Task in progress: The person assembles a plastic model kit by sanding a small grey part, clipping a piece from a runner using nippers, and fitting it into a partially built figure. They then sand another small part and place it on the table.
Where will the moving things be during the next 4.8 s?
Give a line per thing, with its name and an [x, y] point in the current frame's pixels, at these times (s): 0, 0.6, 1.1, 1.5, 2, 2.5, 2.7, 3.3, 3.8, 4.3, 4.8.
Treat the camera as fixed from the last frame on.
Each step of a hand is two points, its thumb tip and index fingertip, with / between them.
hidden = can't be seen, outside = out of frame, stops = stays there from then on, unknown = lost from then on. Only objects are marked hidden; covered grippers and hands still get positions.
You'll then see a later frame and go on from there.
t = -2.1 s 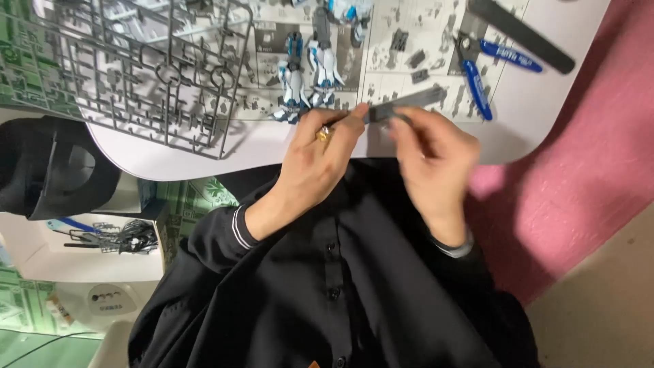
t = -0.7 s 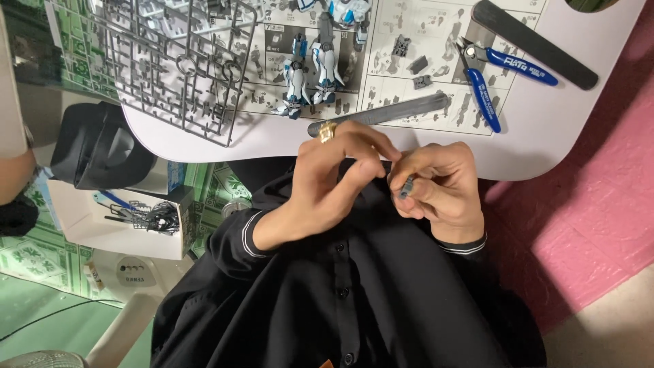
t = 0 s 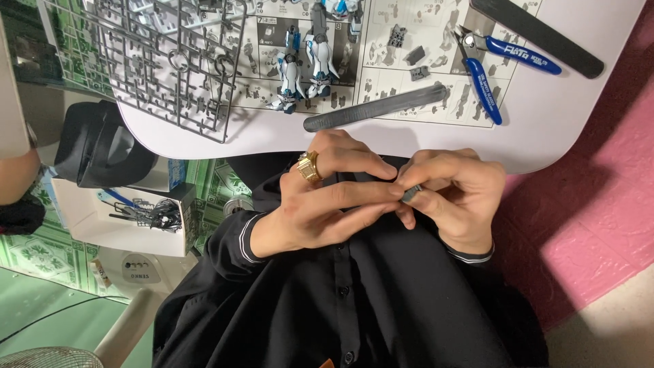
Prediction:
small grey plastic part: [411, 193] [411, 110] [377, 116] [381, 113] [376, 115] [371, 117] [397, 137] [396, 151] [433, 53] hidden hidden
small dark grey ridged part: [396, 36] [396, 36] [396, 36] [396, 36] [396, 36] [396, 36] [396, 36] [396, 36] [396, 36] [397, 42] [433, 97]
left hand: [390, 201]/[396, 190] [356, 128]/[363, 122] [337, 126]/[357, 116] [332, 126]/[356, 117] [340, 126]/[357, 116] [351, 125]/[357, 107] [346, 127]/[355, 111] [394, 159]/[404, 132] [379, 130]/[382, 123] [367, 123]/[373, 117] [364, 124]/[368, 124]
right hand: [411, 195]/[402, 179] [415, 109]/[418, 105] [381, 123]/[379, 117] [382, 118]/[381, 113] [396, 107]/[393, 100] [378, 117]/[374, 115] [402, 135]/[394, 125] [401, 147]/[393, 141] [443, 54]/[439, 53] [385, 59]/[394, 22] [431, 107]/[427, 79]

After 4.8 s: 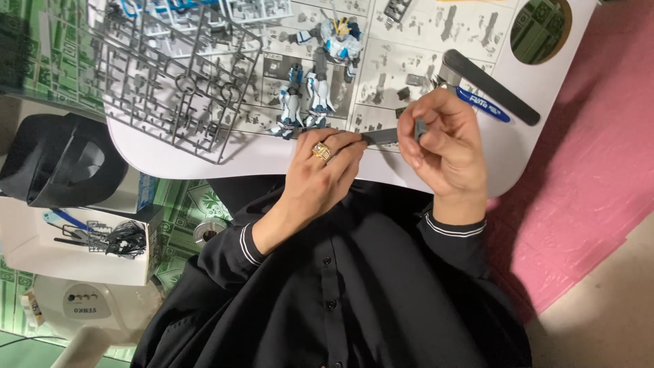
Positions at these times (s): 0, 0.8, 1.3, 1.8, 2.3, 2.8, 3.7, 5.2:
grey sanding stick: [372, 137] [366, 136] [353, 134] [346, 132] [347, 136] [352, 136] [359, 135] [384, 143]
small dark grey ridged part: [419, 129] [398, 135] [363, 142] [361, 142] hidden hidden hidden [395, 191]
left hand: [359, 149]/[363, 149] [356, 138]/[362, 137] [337, 148]/[344, 143] [333, 147]/[341, 140] [334, 146]/[339, 144] [335, 145]/[340, 145] [343, 146]/[345, 145] [401, 176]/[406, 177]
right hand: [420, 137]/[415, 114] [395, 132]/[396, 127] [367, 142]/[373, 139] [363, 139]/[373, 146] [385, 131]/[391, 137] [398, 131]/[403, 133] [402, 136]/[404, 137] [404, 188]/[383, 195]

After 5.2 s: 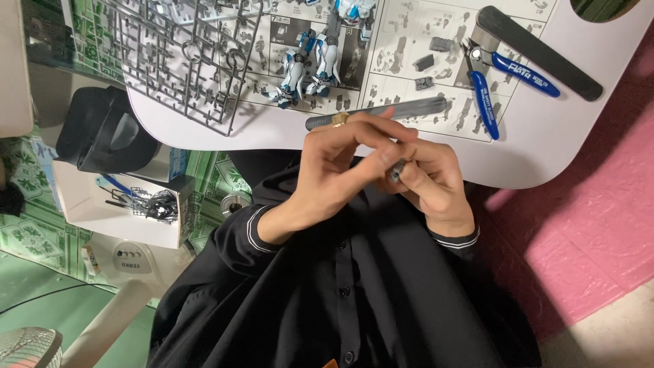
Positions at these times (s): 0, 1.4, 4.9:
grey sanding stick: [376, 113] [384, 118] outside
small dark grey ridged part: [396, 171] [333, 133] [305, 150]
left hand: [393, 152]/[401, 154] [338, 142]/[339, 122] [308, 158]/[300, 135]
right hand: [405, 167]/[385, 175] [408, 121]/[415, 104] [512, 136]/[491, 101]

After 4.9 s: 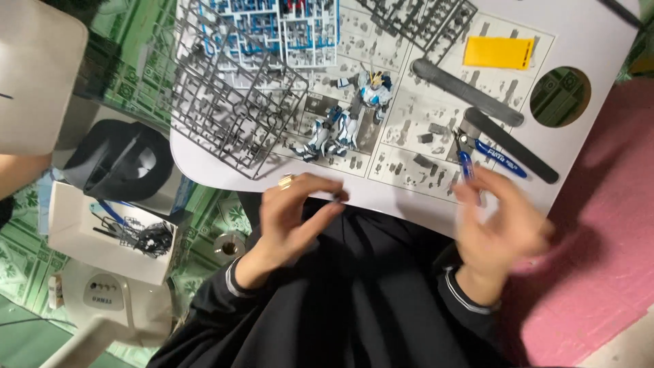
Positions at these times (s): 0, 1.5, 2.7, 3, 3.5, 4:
small grey rectangular part: [423, 160] [463, 160] hidden hidden hidden [482, 122]
left hand: [342, 204]/[338, 185] [373, 175]/[377, 170] outside/[117, 213] outside/[112, 204] outside/[142, 201] [162, 112]/[244, 169]
right hand: [504, 205]/[485, 175] [483, 160]/[475, 156] [455, 108]/[454, 110] [462, 107]/[459, 106] [476, 123]/[472, 124] [493, 127]/[490, 122]

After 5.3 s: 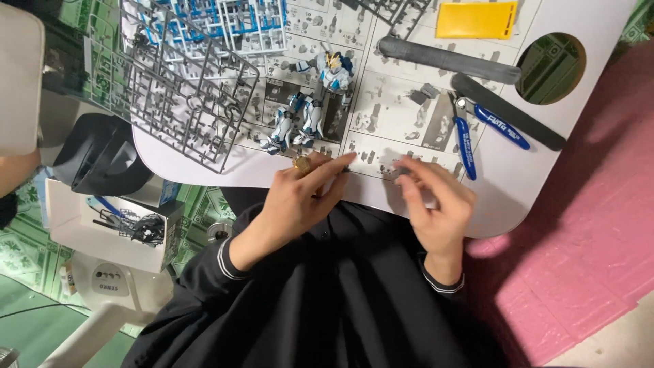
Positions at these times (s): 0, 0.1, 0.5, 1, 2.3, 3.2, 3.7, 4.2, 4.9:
blue-handled nippers: [476, 125] [476, 125] [476, 125] [476, 125] [476, 125] [496, 90] stops
small dark grey ridged part: [345, 170] [348, 171] [357, 177] [356, 181] [378, 206] [377, 197] [382, 193] [380, 190] [393, 164]
small grey rectangular part: [399, 171] [386, 171] [396, 168] [394, 184] [444, 166] [492, 112] [510, 133] [511, 123] [481, 134]
left hand: [341, 175]/[352, 161] [343, 179]/[353, 170] [355, 188]/[359, 174] [358, 192]/[361, 175] [384, 208]/[385, 199] [381, 204]/[384, 191] [382, 201]/[387, 186] [380, 197]/[385, 185] [391, 166]/[398, 154]
right hand: [404, 170]/[404, 159] [391, 172]/[389, 163] [398, 176]/[391, 163] [401, 186]/[391, 177] [445, 168]/[445, 151] [504, 118]/[499, 104] [515, 140]/[519, 129] [518, 129]/[519, 119] [480, 134]/[490, 127]

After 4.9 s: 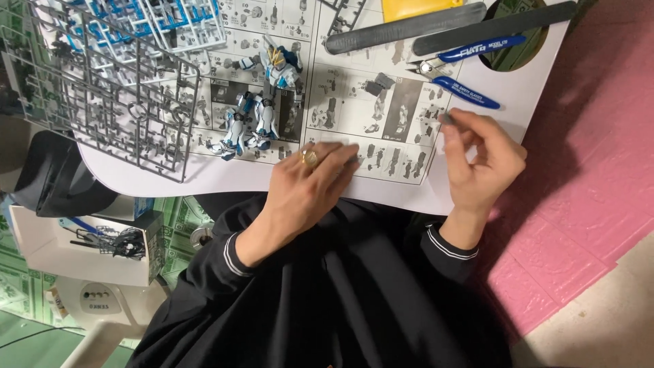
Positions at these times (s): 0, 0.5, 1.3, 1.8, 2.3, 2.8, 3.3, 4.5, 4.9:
blue-handled nippers: [452, 71] [452, 71] [450, 68] [475, 79] [478, 117] [461, 117] [471, 119] stops
small dark grey ridged part: [355, 158] [363, 117] [357, 115] [357, 115] [357, 115] [358, 117] [360, 118] hidden hidden
small grey rectangular part: [446, 119] [395, 126] [396, 121] [396, 121] [396, 121] [396, 121] [397, 124] hidden hidden
left hand: [353, 161]/[358, 147] [370, 118]/[361, 105] [336, 226]/[353, 221] outside [369, 197]/[357, 202] [386, 111]/[368, 79] [371, 121]/[362, 106] [374, 158]/[365, 139] [283, 198]/[279, 192]
right hand: [443, 119]/[452, 111] [402, 127]/[407, 122] [457, 88]/[466, 34] [474, 104]/[480, 47] [465, 136]/[484, 97] [436, 119]/[445, 101] [396, 129]/[405, 119] [410, 129]/[409, 125] [408, 136]/[409, 129]

